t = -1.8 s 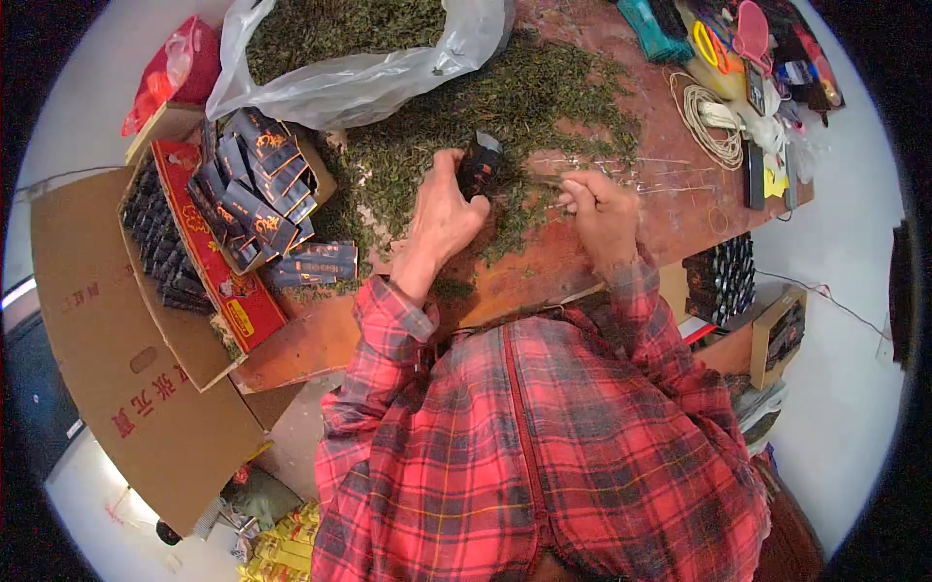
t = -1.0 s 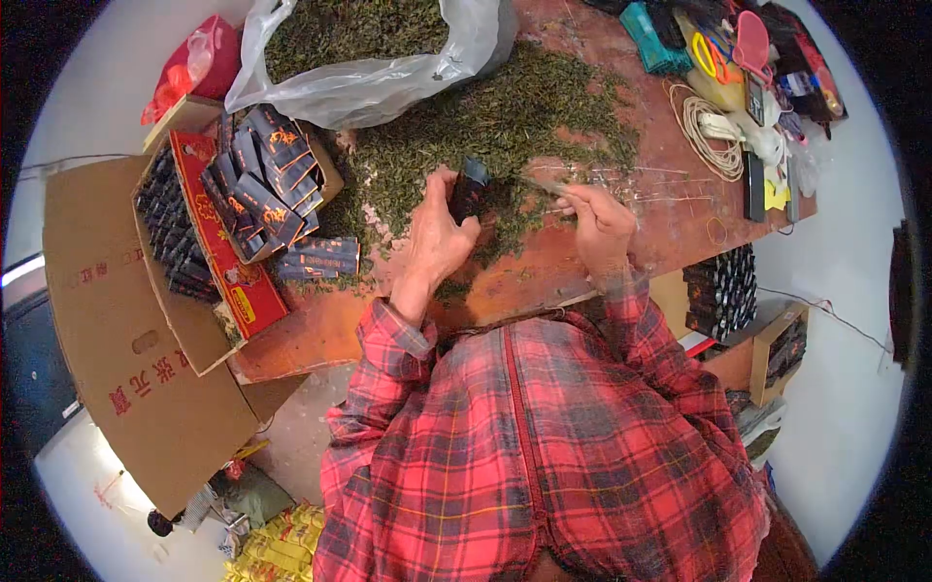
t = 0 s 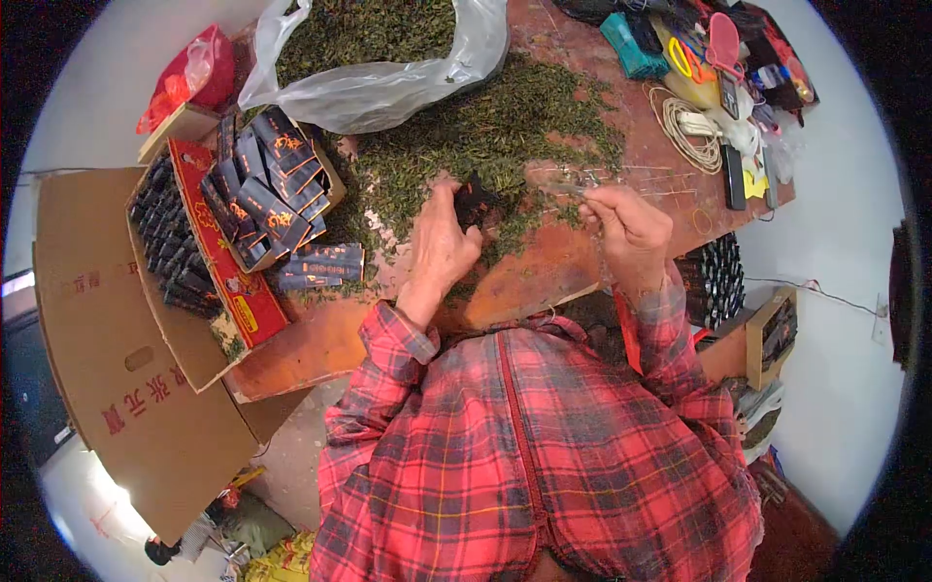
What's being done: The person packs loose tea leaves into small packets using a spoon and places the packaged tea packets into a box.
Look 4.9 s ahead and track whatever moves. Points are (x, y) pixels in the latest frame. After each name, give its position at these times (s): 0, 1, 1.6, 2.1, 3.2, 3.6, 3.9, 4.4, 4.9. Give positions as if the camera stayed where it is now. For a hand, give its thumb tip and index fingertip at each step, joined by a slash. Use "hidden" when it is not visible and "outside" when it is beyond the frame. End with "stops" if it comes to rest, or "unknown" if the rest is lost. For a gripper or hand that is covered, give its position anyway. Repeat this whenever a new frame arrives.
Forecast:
long metal spoon: (561, 188) (526, 183) (529, 192) (577, 215) (550, 184) (555, 186) (559, 190) stops
small black tea packet: (470, 202) (468, 209) (474, 206) (466, 194) (490, 177) (477, 190) (470, 199) (468, 202) (479, 203)
left hand: (469, 225)/(454, 185) (467, 232)/(451, 191) (471, 230)/(454, 194) (467, 212)/(450, 176) (494, 192)/(479, 155) (481, 208)/(465, 170) (470, 218)/(455, 181) (469, 222)/(456, 183) (475, 225)/(460, 183)
right hand: (596, 201)/(591, 193) (572, 208)/(554, 194) (570, 225)/(551, 204) (597, 216)/(597, 210) (578, 192)/(569, 185) (586, 197)/(578, 189) (597, 204)/(587, 194) (610, 205)/(601, 196) (602, 197)/(594, 190)

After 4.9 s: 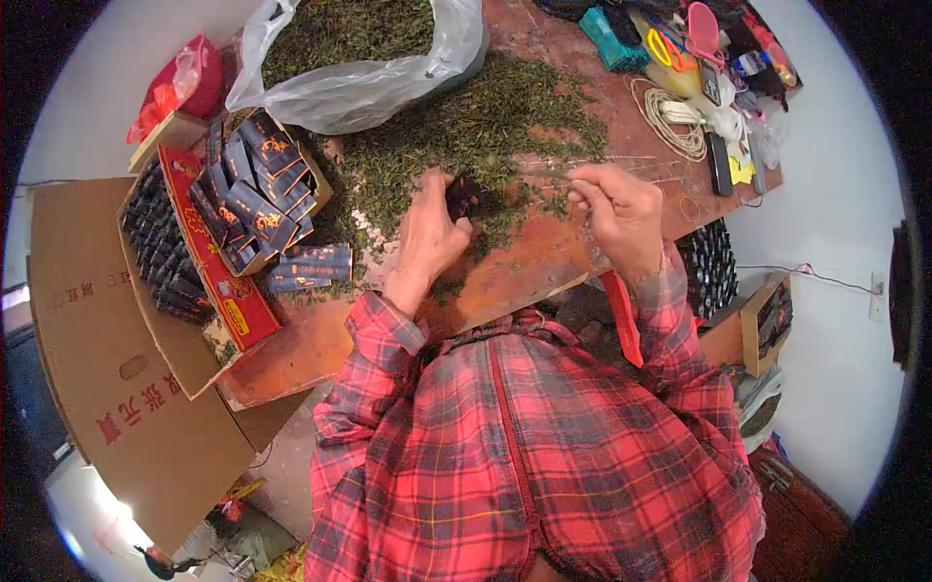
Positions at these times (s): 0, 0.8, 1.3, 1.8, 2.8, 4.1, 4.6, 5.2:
long metal spoon: (546, 178) (532, 165) (524, 172) (504, 178) (497, 175) (406, 204) (404, 210) (407, 222)
small black tea packet: (463, 196) (459, 202) (457, 202) (455, 201) (422, 214) (193, 294) (200, 285) (201, 288)
left hand: (460, 219)/(444, 178) (457, 222)/(443, 179) (453, 224)/(439, 178) (451, 222)/(435, 172) (421, 237)/(399, 199) (212, 299)/(192, 306) stops
right hand: (583, 181)/(575, 174) (566, 174)/(554, 165) (573, 183)/(553, 171) (556, 191)/(529, 178) (562, 176)/(554, 170) (445, 191)/(437, 188) (440, 196)/(432, 196) (442, 209)/(431, 206)

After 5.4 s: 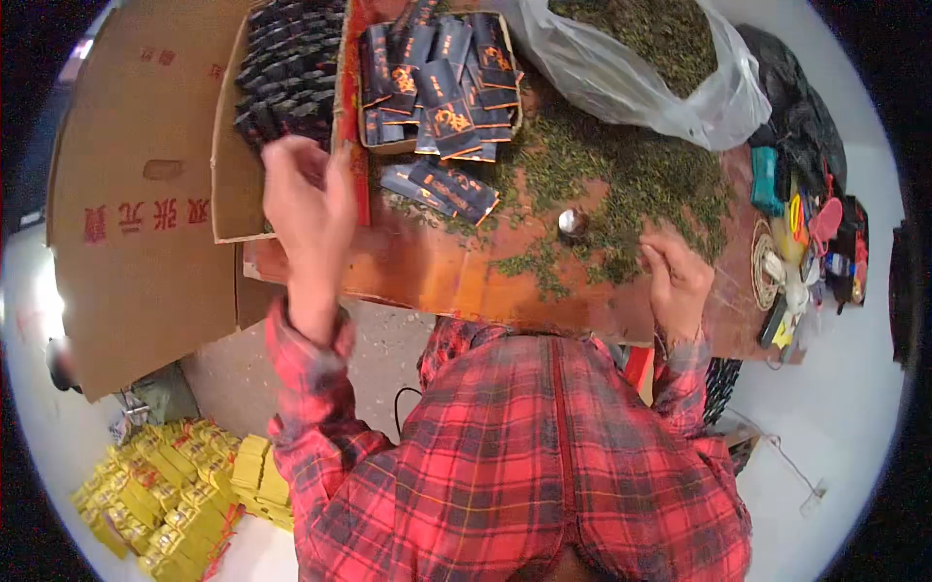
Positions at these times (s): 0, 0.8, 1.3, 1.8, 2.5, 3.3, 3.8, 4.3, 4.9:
long metal spoon: (615, 236) (641, 256) (645, 257) (626, 256) (629, 244) (626, 218) (623, 222) (623, 225) (645, 220)
small black tea packet: (456, 188) (462, 190) (496, 208) (540, 234) (588, 231) (552, 198) (579, 208) (575, 210) (528, 188)
small black tea packet: hidden hidden hidden hidden (582, 238) (546, 214) (580, 215) (581, 216) (541, 212)
left hand: (344, 152)/(316, 146) (466, 189)/(413, 167) (480, 206)/(455, 186) (538, 244)/(549, 210) (587, 244)/(577, 199) (551, 208)/(535, 203) (561, 222)/(550, 215) (579, 233)/(560, 211) (565, 217)/(547, 191)
right hand: (650, 248)/(647, 240) (667, 268)/(666, 261) (671, 269)/(669, 262) (649, 265)/(647, 261) (653, 253)/(647, 249) (647, 230)/(643, 225) (646, 233)/(641, 229) (644, 236)/(640, 231) (663, 242)/(661, 236)

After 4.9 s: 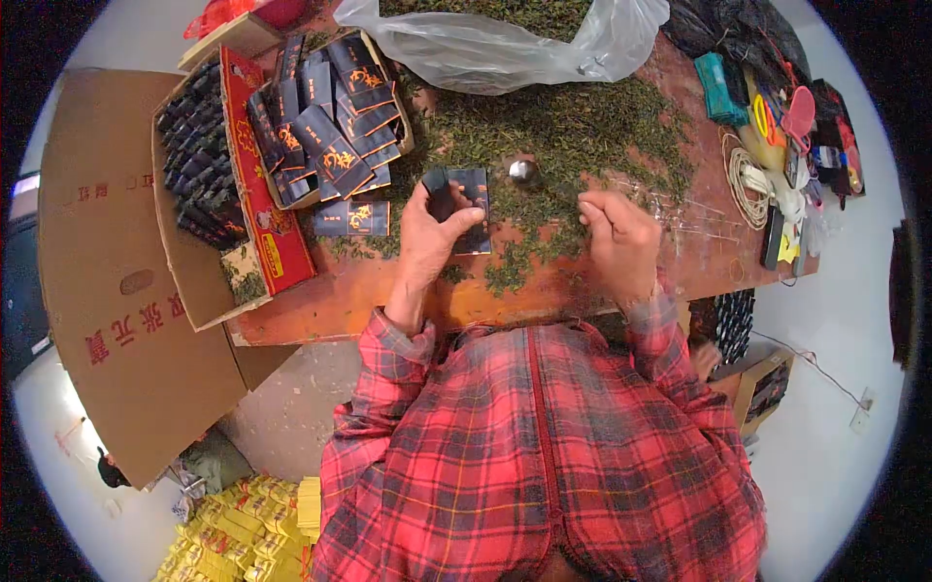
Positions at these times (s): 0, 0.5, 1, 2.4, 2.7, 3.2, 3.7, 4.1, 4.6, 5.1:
long metal spoon: (562, 188) (681, 306) (746, 355) (760, 410) (790, 423) (790, 429) (684, 269) (618, 269) hidden hidden
small black tea packet: (438, 194) (439, 219) hidden (545, 307) (552, 322) (560, 323) (532, 275) (528, 275) (526, 262) (543, 226)
left hand: (479, 212)/(457, 190) (473, 235)/(456, 212) (526, 299)/(512, 268) (542, 342)/(540, 296) (546, 357)/(548, 329) (553, 355)/(550, 320) (529, 310)/(518, 275) (529, 308)/(511, 270) (526, 295)/(518, 264) (540, 260)/(537, 231)
right hand: (591, 205)/(587, 199) (704, 384)/(722, 351) (765, 475)/(780, 426) (751, 544)/(783, 471) (763, 530)/(798, 461) (752, 570)/(799, 458) (694, 299)/(695, 287) (634, 288)/(628, 279) (612, 230)/(613, 211) (615, 215)/(615, 205)

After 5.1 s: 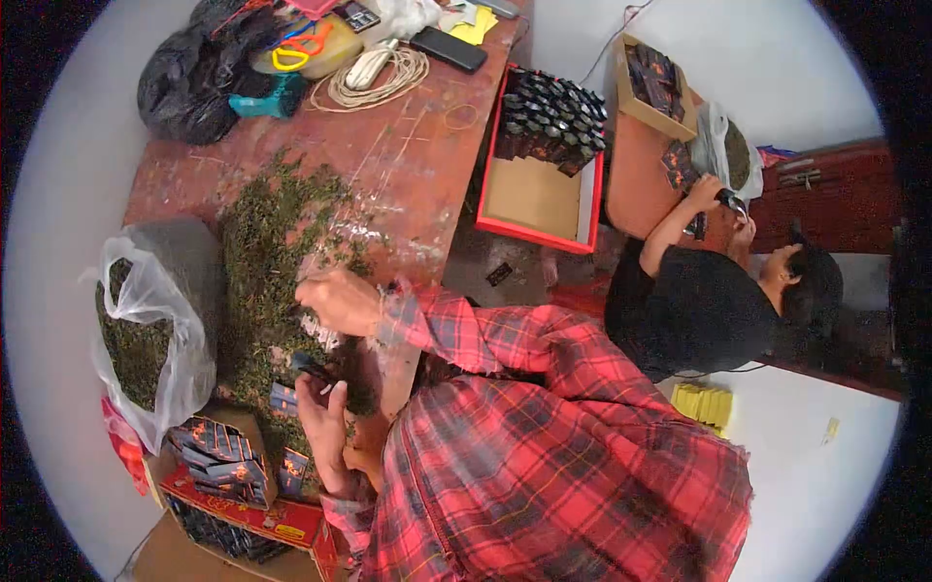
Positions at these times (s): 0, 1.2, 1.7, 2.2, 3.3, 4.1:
long metal spoon: hidden (298, 283) (277, 270) (269, 283) (242, 322) (240, 339)
small black tea packet: (313, 370) (308, 367) (293, 342) stops
left hand: (338, 383)/(318, 373) (325, 373)/(295, 367) (311, 347)/(281, 346) stops
right hand: (316, 304)/(308, 302) (312, 265)/(305, 267) (295, 243)/(287, 245) (286, 255)/(278, 259) (271, 294)/(247, 312) (264, 312)/(243, 329)

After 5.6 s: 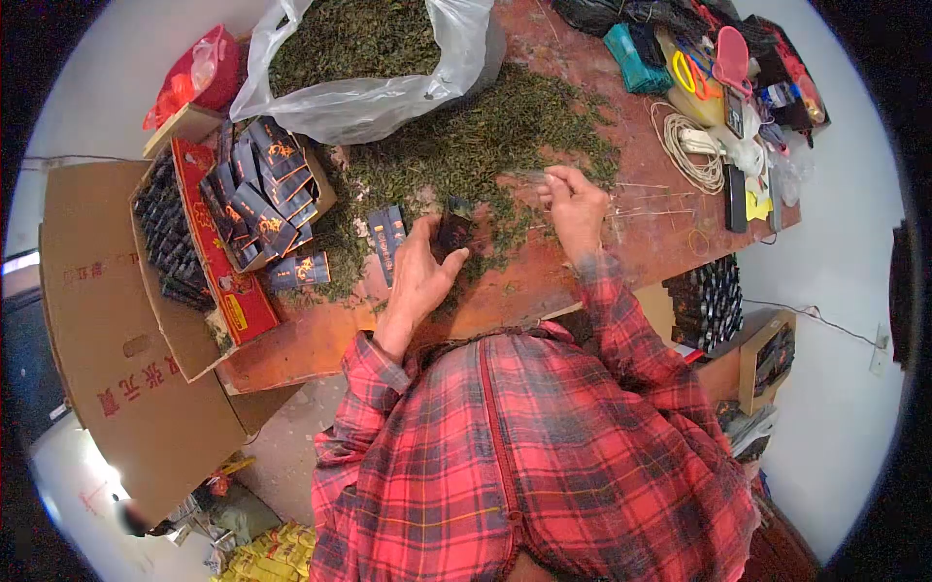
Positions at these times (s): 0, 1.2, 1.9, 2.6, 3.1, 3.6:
long metal spoon: (527, 176) (547, 188) (515, 196) (516, 212) (491, 222) (449, 227)
small black tea packet: (451, 233) (456, 222) (460, 224) (461, 227) (456, 230) (177, 319)
left hand: (462, 251)/(437, 220) (461, 244)/(438, 210) (464, 244)/(441, 211) (466, 248)/(442, 214) (458, 255)/(429, 221) (198, 328)/(178, 326)
right hand: (552, 178)/(547, 171) (592, 193)/(581, 186) (557, 210)/(539, 198) (567, 252)/(537, 224) (557, 253)/(528, 236) (500, 226)/(487, 219)

